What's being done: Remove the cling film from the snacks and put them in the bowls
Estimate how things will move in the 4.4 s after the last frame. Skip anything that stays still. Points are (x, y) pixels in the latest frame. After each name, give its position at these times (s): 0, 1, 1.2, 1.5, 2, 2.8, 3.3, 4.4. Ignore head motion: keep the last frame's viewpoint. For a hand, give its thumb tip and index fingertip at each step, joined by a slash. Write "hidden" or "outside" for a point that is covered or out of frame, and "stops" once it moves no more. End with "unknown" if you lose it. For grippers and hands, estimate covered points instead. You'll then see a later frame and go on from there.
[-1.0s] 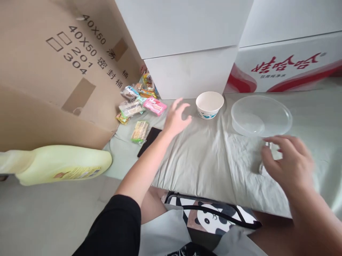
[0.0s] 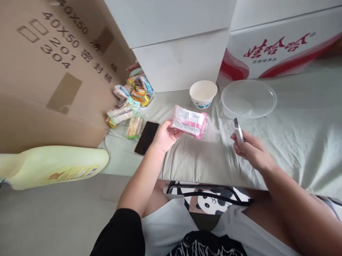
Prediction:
white utility knife: (239, 133) (219, 131) (224, 136) (216, 131) (229, 130) (240, 130) stops
pink wafer packets: (189, 122) (203, 127) (197, 126) (197, 125) (194, 125) (209, 131) (210, 127) (290, 92)
clear cling film: hidden hidden hidden hidden hidden (187, 134) (193, 134) (193, 126)
left hand: (172, 120)/(171, 121) (213, 142)/(202, 136) (202, 133)/(196, 134) (201, 136)/(200, 136) (194, 127)/(179, 115) (179, 134)/(182, 122) (186, 120)/(184, 128) (170, 119)/(166, 123)
right hand: (235, 143)/(233, 141) (213, 135)/(213, 137) (220, 133)/(216, 132) (214, 137)/(212, 132) (231, 134)/(228, 129) (240, 135)/(234, 127) (211, 140)/(210, 135) (273, 101)/(292, 93)

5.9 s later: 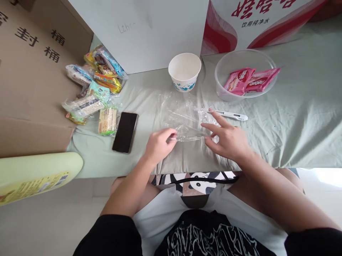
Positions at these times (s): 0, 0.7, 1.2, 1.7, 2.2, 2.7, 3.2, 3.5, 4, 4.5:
clear cling film: (186, 119) (184, 127) (189, 136) (202, 146) (191, 133) (194, 129) (188, 135) (196, 135) (190, 133) (187, 124)
left hand: (176, 139)/(179, 137) (151, 116)/(148, 119) (158, 127)/(157, 126) (181, 146)/(186, 133) (161, 115)/(171, 110) (175, 128)/(177, 136) (183, 129)/(181, 119) (179, 127)/(176, 131) (179, 141)/(173, 146) (179, 122)/(174, 117)
right hand: (207, 135)/(201, 126) (226, 124)/(223, 132) (220, 132)/(221, 123) (210, 139)/(207, 123) (191, 144)/(193, 143) (206, 132)/(202, 138) (197, 131)/(201, 120) (209, 126)/(209, 131) (199, 137)/(196, 132) (195, 133)/(192, 130)

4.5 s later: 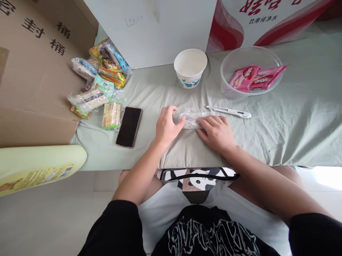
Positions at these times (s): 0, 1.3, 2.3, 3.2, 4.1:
white utility knife: (230, 112) (230, 112) (223, 112) (222, 110) (212, 120)
clear cling film: (191, 119) hidden hidden (196, 73) (196, 73)
green-ended cracker packets: (112, 115) hidden (114, 112) (196, 132) (190, 118)
left hand: (183, 118)/(178, 113) (197, 60)/(196, 55) (121, 117)/(113, 108) (179, 112)/(196, 122) (186, 119)/(186, 112)
right hand: (199, 129)/(196, 126) (222, 116)/(217, 116) (227, 111)/(220, 104) (220, 111)/(218, 114) (208, 122)/(203, 120)

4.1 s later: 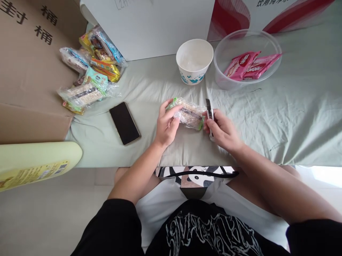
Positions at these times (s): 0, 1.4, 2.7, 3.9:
white utility knife: (210, 117) (233, 110) stops
green-ended cracker packets: (187, 114) (183, 116) (192, 121) (241, 55)
clear cling film: hidden (161, 111) (186, 146) (198, 131)
left hand: (182, 115)/(183, 108) (169, 108)/(160, 100) (176, 126)/(173, 113) (171, 107)/(166, 114)
right hand: (206, 119)/(201, 117) (216, 121)/(214, 107) (198, 130)/(192, 119) (299, 39)/(282, 54)

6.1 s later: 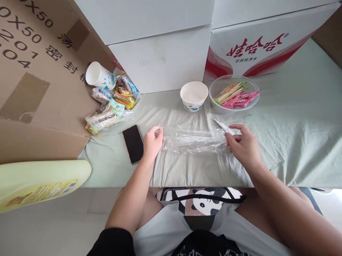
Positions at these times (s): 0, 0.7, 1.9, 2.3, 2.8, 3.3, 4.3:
clear cling film: (193, 140) (198, 151) (195, 158) (194, 148) (199, 152) (196, 142) (200, 153)
left hand: (163, 130)/(163, 131) (184, 146)/(188, 145) (178, 134)/(183, 133) (188, 143)/(179, 124) (186, 155)/(187, 160) (183, 142)/(182, 134) (197, 147)/(198, 146)
right hand: (224, 134)/(226, 130) (217, 152)/(206, 148) (205, 140)/(207, 145) (202, 146)/(203, 133) (211, 157)/(207, 153) (207, 147)/(206, 137) (197, 154)/(206, 156)

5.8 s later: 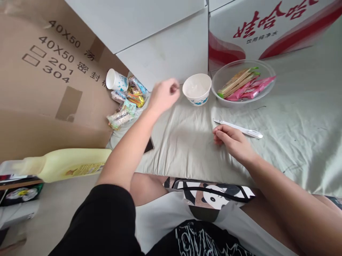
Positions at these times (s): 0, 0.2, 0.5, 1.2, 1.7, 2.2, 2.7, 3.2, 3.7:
white utility knife: (239, 129) (239, 129) (239, 129) (239, 129) (239, 129) (239, 129) (225, 119) (211, 140) (238, 121)
film-wrapped green-ended cracker packets: (120, 117) (121, 118) (117, 122) (184, 138) (183, 143) (190, 137) (183, 128) (177, 126) (189, 145)
left hand: (173, 93)/(174, 89) (138, 116)/(130, 110) (133, 121)/(120, 118) (181, 125)/(183, 126) (185, 131)/(187, 130) (197, 143)/(196, 138) (187, 132)/(188, 133) (180, 127)/(179, 125) (175, 127)/(172, 126)
right hand: (213, 131)/(213, 135) (209, 135)/(211, 139) (208, 139)/(211, 141) (197, 155)/(195, 148) (192, 151)/(193, 152) (202, 139)/(207, 136) (222, 127)/(222, 130) (214, 140)/(215, 139) (210, 152)/(206, 153)

